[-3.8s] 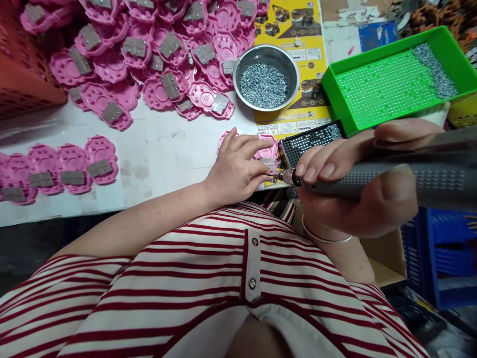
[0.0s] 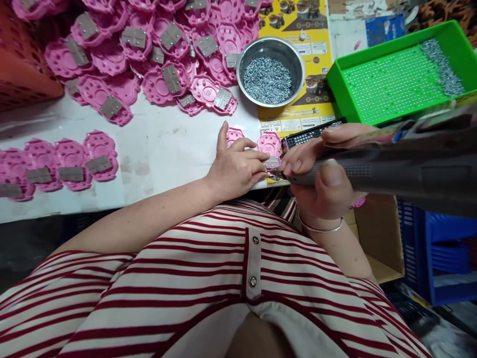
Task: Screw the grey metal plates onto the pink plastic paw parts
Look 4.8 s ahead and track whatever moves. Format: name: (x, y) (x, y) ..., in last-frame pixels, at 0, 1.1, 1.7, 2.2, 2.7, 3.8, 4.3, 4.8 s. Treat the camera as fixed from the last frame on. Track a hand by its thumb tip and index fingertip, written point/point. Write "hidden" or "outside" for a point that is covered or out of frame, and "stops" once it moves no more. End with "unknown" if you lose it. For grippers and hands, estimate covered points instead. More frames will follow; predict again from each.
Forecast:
grey electric screwdriver: (395, 171) (381, 148) (401, 170) (396, 174) (398, 171) hidden (380, 120) hidden
left hand: (268, 169)/(266, 173) (266, 167)/(265, 172) (265, 167)/(263, 175) (263, 165)/(263, 174) (262, 165)/(259, 173) (264, 168)/(270, 118) stops
right hand: (316, 173)/(334, 134) (294, 154)/(302, 130) (310, 174)/(327, 132) (316, 179)/(331, 135) (312, 183)/(326, 137) unknown

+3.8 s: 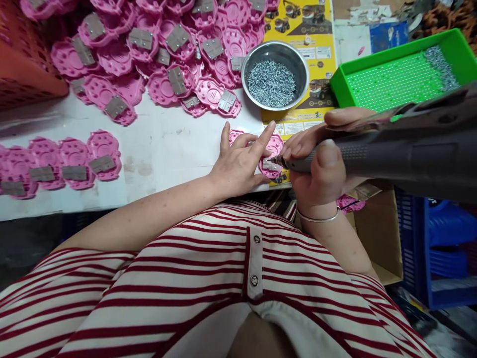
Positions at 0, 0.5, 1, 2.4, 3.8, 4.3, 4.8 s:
grey electric screwdriver: hidden (385, 130) hidden (391, 176) hidden hidden (353, 150)
pink paw part with grey plate: (236, 138) (236, 138) (236, 138) (237, 148) (244, 157) stops
left hand: (265, 171)/(273, 122) (268, 170)/(274, 124) (268, 170)/(276, 121) (239, 165)/(245, 152) (251, 169)/(243, 165) stops

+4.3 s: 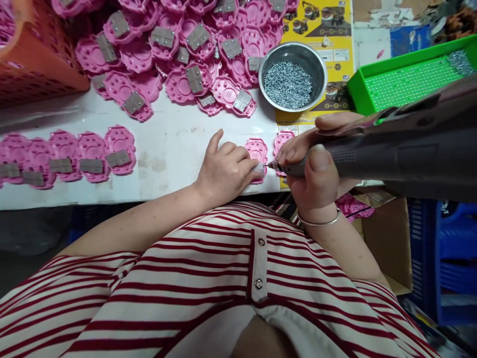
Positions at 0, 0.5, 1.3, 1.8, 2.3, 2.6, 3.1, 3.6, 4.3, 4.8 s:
grey electric screwdriver: hidden (387, 156) hidden (386, 163) (380, 158) (376, 155) (372, 147) (385, 146) outside (462, 191)
left hand: (262, 169)/(253, 166) (263, 172)/(253, 164) (271, 179)/(266, 169) (259, 171)/(259, 166) (260, 171)/(259, 165) (261, 171)/(257, 166) (261, 171)/(258, 166) (260, 170)/(258, 166) (264, 175)/(262, 168) (269, 178)/(267, 159)

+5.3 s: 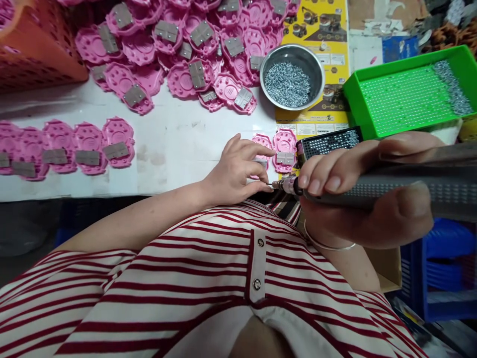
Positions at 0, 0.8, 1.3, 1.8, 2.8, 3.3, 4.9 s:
grey electric screwdriver: (418, 173) (371, 165) (364, 161) (396, 154) (456, 142) (403, 179) hidden
left hand: (272, 186)/(264, 184) (262, 178)/(262, 160) (261, 176)/(262, 162) (259, 174)/(262, 163) (265, 181)/(263, 163) (276, 180)/(277, 168) (260, 169)/(262, 157)

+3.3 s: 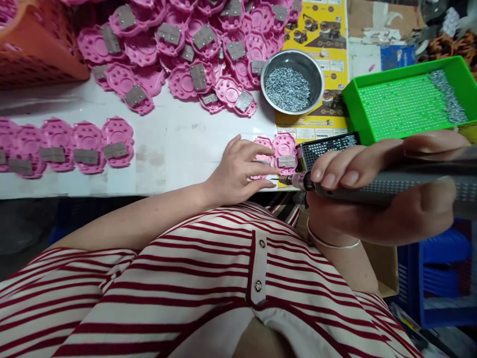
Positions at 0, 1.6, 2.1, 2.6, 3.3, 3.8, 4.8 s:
grey electric screwdriver: (399, 186) hidden (444, 146) (450, 141) (370, 178) (355, 167) (349, 125)
left hand: (275, 183)/(275, 171) (259, 171)/(261, 160) (263, 181)/(260, 162) (264, 183)/(260, 163) (266, 183)/(266, 179) (265, 182)/(262, 179) (261, 181)/(263, 159)

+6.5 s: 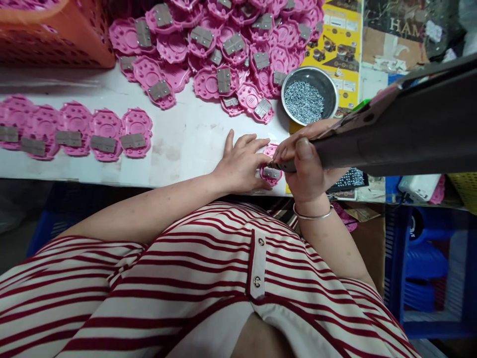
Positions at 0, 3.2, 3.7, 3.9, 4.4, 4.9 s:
grey electric screwdriver: (380, 139) hidden hidden hidden (464, 230) outside
pink paw part with grey plate: (136, 133) (142, 119) (190, 144) (222, 154) (279, 166) (286, 169)
pink paw part with grey plate: (105, 136) (115, 123) (164, 142) (200, 148) (262, 156) (273, 157)
pink paw part with grey plate: (73, 129) (74, 111) (133, 127) (173, 134) (246, 142) (257, 145)
left hand: (270, 184)/(273, 166) (159, 140)/(139, 106) (199, 166)/(191, 131) (223, 177)/(221, 142) (276, 189)/(280, 156) (284, 185)/(288, 162)

